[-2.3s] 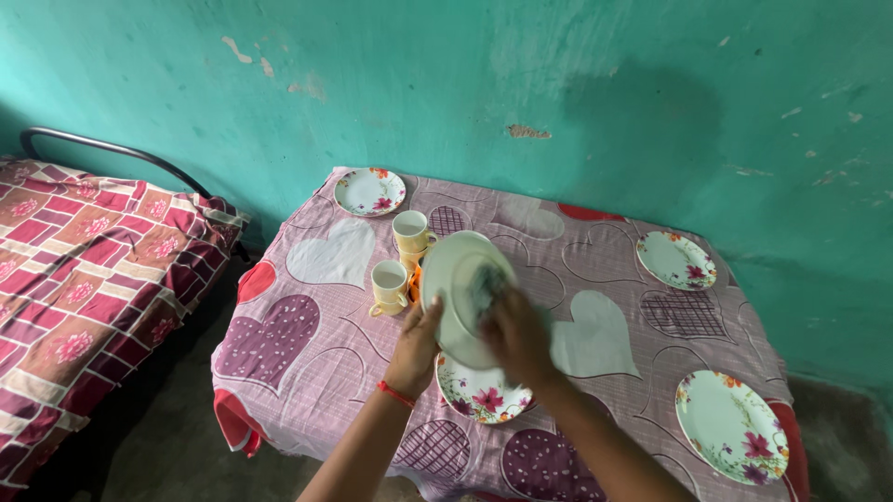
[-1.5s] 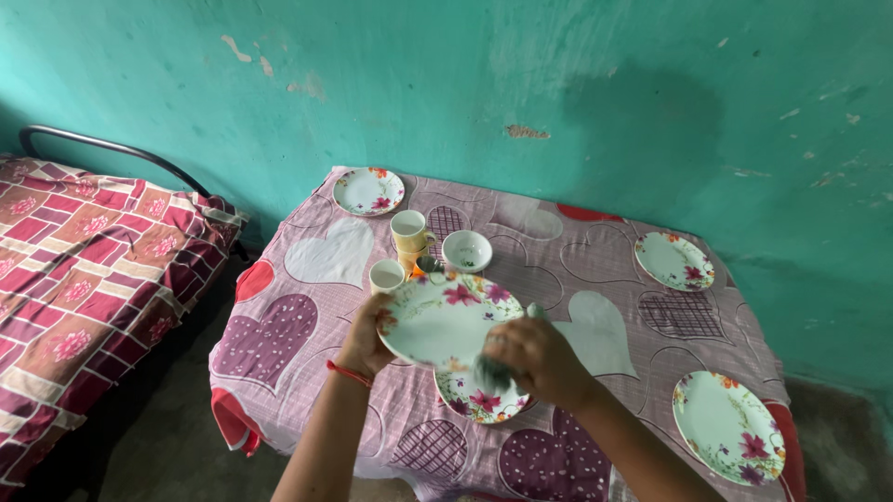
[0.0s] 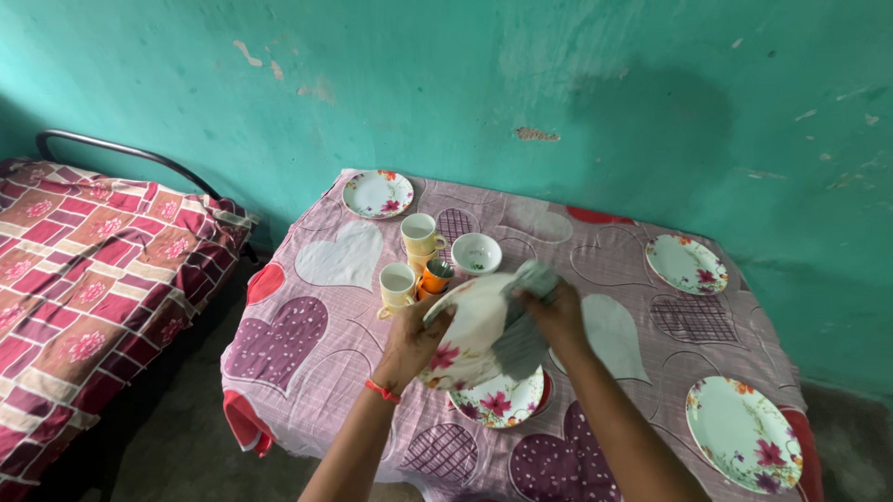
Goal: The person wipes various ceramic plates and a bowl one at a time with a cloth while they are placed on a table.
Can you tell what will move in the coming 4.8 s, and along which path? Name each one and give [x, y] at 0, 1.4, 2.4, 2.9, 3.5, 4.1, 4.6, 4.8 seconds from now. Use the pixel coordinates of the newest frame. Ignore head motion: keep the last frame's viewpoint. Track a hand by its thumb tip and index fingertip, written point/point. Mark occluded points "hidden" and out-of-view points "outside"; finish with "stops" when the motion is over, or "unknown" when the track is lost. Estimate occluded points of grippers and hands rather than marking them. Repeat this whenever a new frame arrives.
white floral plate: [472, 332] [457, 335] [472, 320] [472, 319] [475, 313] [522, 321] [485, 313] [505, 303]
grey-green cloth: [525, 318] [516, 322] [522, 316] [479, 347] [461, 352] [609, 306] [536, 280] [549, 318]
left hand: [450, 313]/[452, 311] [442, 318]/[447, 302] [437, 300]/[451, 296] [412, 295]/[428, 298] [408, 281]/[431, 283] [445, 304]/[475, 311] [441, 287]/[469, 282] [451, 290]/[481, 281]
right hand: [513, 291]/[516, 279] [502, 307]/[515, 285] [529, 276]/[534, 264] [489, 357]/[460, 325] [479, 398]/[447, 353] [594, 295]/[591, 265] [514, 295]/[530, 251] [471, 335]/[467, 285]

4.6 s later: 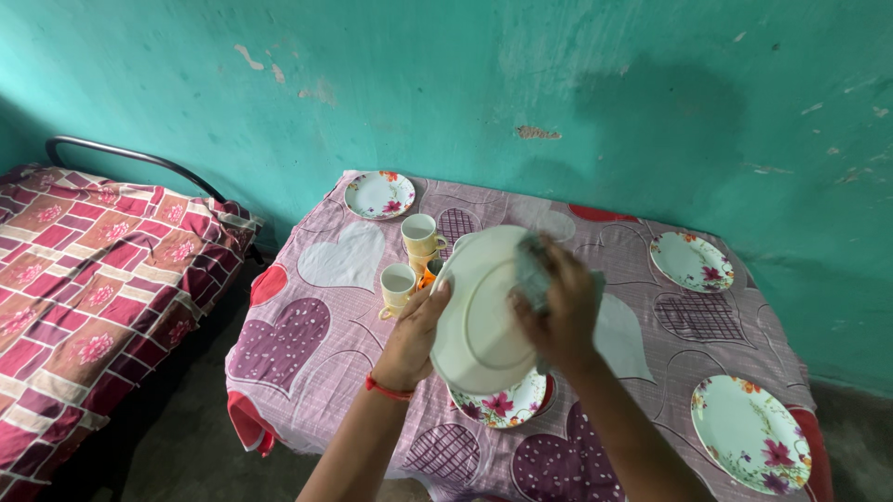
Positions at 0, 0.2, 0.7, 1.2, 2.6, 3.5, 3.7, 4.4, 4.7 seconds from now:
white floral plate: [487, 310] [507, 299] [486, 294] [488, 316] [489, 320] [482, 318] [449, 318] [386, 323] [366, 316]
grey-green cloth: [537, 276] [550, 314] [532, 328] [559, 322] [464, 338] [452, 362] [487, 364] [470, 380] [442, 374]
left hand: [443, 285]/[471, 279] [452, 287]/[483, 278] [435, 276]/[464, 269] [429, 283]/[452, 281] [440, 298]/[450, 280] [426, 284]/[441, 279] [391, 285]/[409, 282] [349, 316]/[356, 322] [341, 331]/[337, 321]
right hand: [515, 292]/[530, 247] [472, 332]/[468, 282] [477, 350]/[477, 306] [548, 283]/[550, 266] [465, 387]/[459, 353] [463, 402]/[456, 366] [506, 377]/[491, 363] [452, 338]/[455, 335] [430, 330]/[431, 328]

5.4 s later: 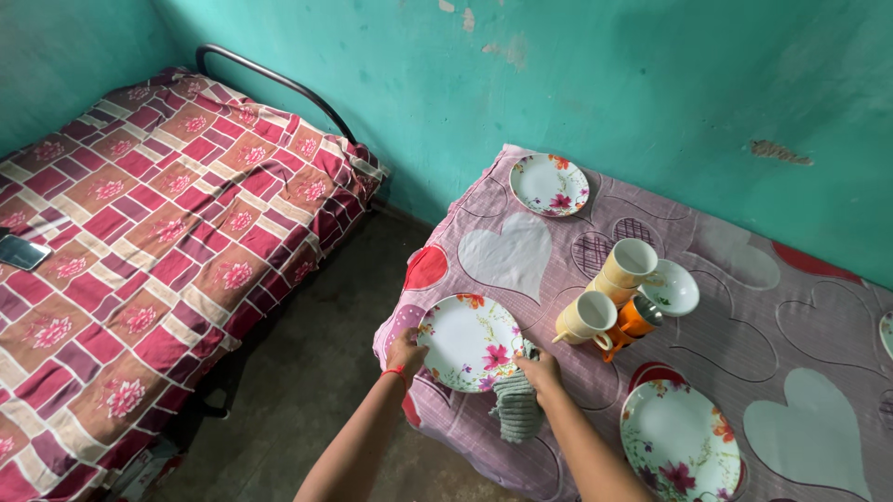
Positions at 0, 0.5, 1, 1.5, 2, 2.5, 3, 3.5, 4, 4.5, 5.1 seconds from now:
white floral plate: [469, 343] [451, 335] [413, 327] [436, 346] stops
white floral plate: [679, 441] [679, 441] [679, 441] [679, 441] [587, 380] [652, 408] [699, 415] [733, 434] [723, 408] [728, 442] [722, 440]
grey-green cloth: [516, 403] [522, 400] [505, 386] [574, 421] [655, 455] [685, 419] [634, 431] [651, 431] [649, 413] [667, 404] [653, 408]
left hand: [427, 348]/[418, 327] [399, 340]/[398, 329] [373, 334]/[366, 323] [466, 355]/[466, 351] [519, 373]/[503, 371] [563, 366]/[557, 369] [592, 363]/[587, 370] [617, 362]/[609, 361] [600, 351]/[598, 352] [621, 362]/[619, 365] [608, 362]/[607, 364]
right hand: [510, 352]/[515, 344] [493, 357]/[511, 333] [489, 355]/[493, 327] [558, 380]/[564, 357] [634, 416]/[639, 394] [719, 372]/[724, 363] [648, 455]/[636, 421] [654, 440]/[655, 391] [657, 433]/[659, 398] [684, 399]/[675, 368] [673, 399]/[659, 370]

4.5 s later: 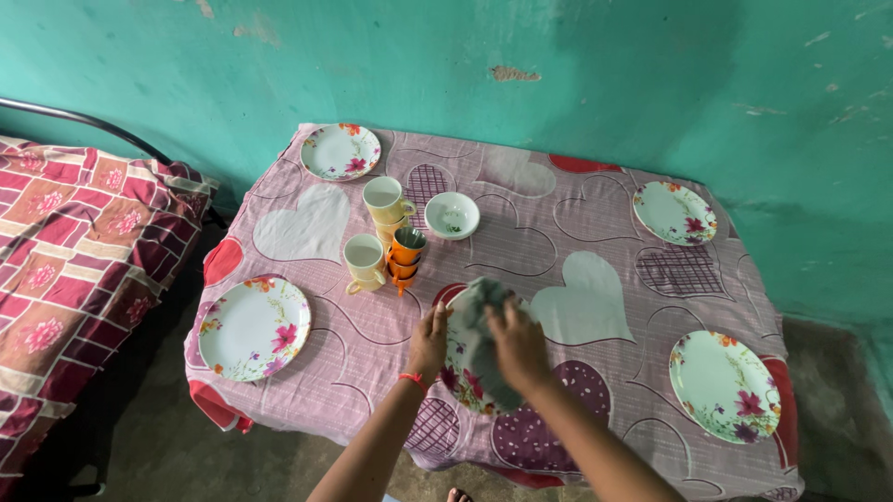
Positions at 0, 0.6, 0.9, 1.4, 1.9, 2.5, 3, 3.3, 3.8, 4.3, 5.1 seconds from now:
white floral plate: [487, 349] [472, 346] [440, 336] [472, 337] [474, 356] [476, 367] [474, 382] [461, 366] [473, 350] [482, 360] [471, 382]
grey-green cloth: [486, 335] [471, 341] [490, 368] [480, 368] [476, 368] [480, 378] [497, 374] [496, 371] [479, 393] [501, 375] [504, 356]
left hand: [440, 306]/[449, 310] [429, 309]/[438, 313] [409, 310]/[418, 313] [441, 320]/[445, 328] [441, 330]/[446, 335] [444, 330]/[451, 335] [442, 339]/[451, 342] [429, 331]/[442, 333] [424, 328]/[432, 326] [420, 325]/[433, 325] [436, 339]/[430, 325]
right hand: [499, 326]/[488, 301] [488, 329]/[472, 306] [508, 362]/[485, 337] [485, 365]/[485, 316] [492, 372]/[476, 327] [481, 372]/[477, 323] [500, 357]/[502, 317] [503, 364]/[502, 331] [495, 405]/[481, 379] [530, 379]/[508, 366] [503, 370]/[504, 332]

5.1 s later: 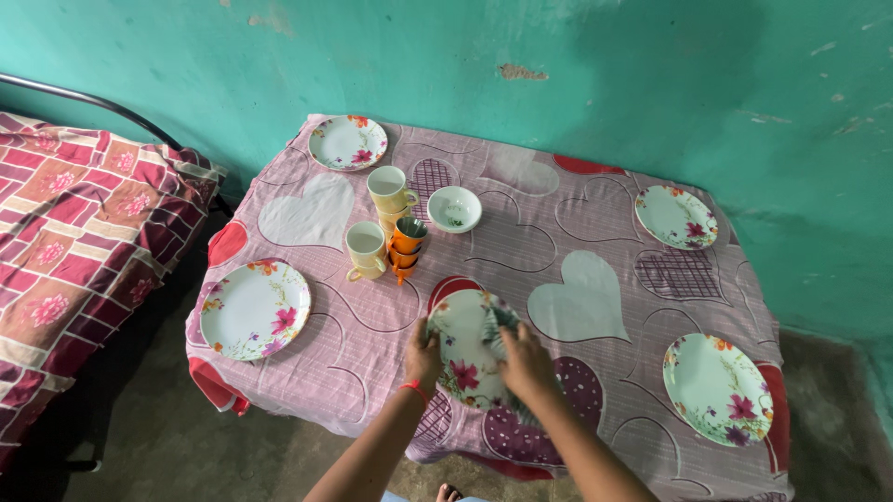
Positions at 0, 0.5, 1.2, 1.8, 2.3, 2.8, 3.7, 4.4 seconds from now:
white floral plate: [474, 349] [477, 355] [473, 349] [478, 352] [459, 331] [464, 343] [466, 351] [491, 321]
grey-green cloth: [504, 349] [497, 357] [474, 347] [485, 313] [473, 337] [480, 372] [472, 387] [485, 380]
left hand: [437, 330]/[432, 316] [435, 316]/[437, 312] [426, 313]/[433, 311] [434, 309]/[448, 317] [404, 301]/[417, 299] [411, 306]/[425, 311] [417, 332]/[430, 330] [447, 336]/[453, 331]
right hand: [502, 362]/[505, 325] [510, 361]/[502, 326] [493, 362]/[476, 349] [502, 335]/[492, 320] [492, 365]/[481, 340] [503, 375]/[486, 361] [491, 385]/[490, 384] [510, 378]/[503, 368]

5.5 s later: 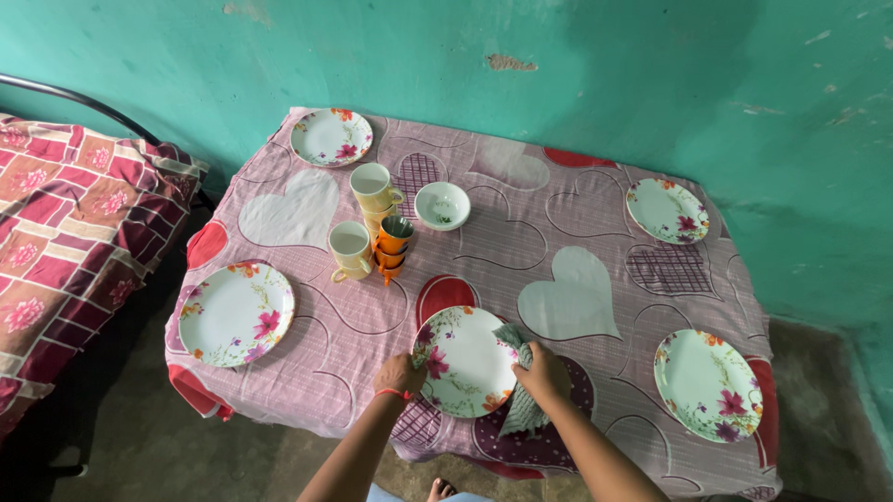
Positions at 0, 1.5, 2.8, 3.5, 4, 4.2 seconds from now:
grey-green cloth: [522, 388] [469, 323] [536, 325] [564, 367] [584, 370] [578, 366]
small white bowl: [442, 205] [404, 195] [514, 276] [548, 327] [557, 330] [547, 308]
small white bowl: hidden hidden [523, 291] [550, 349] stops
left hand: [426, 366]/[414, 367] [418, 238]/[417, 235] [511, 311]/[509, 304] [541, 377]/[540, 368] [550, 359]/[545, 354] [537, 318]/[536, 317]
right hand: [511, 363]/[529, 341] [464, 303]/[473, 292] [544, 299]/[558, 293] [568, 340]/[585, 336] [591, 342]/[608, 336] [598, 335]/[609, 336]

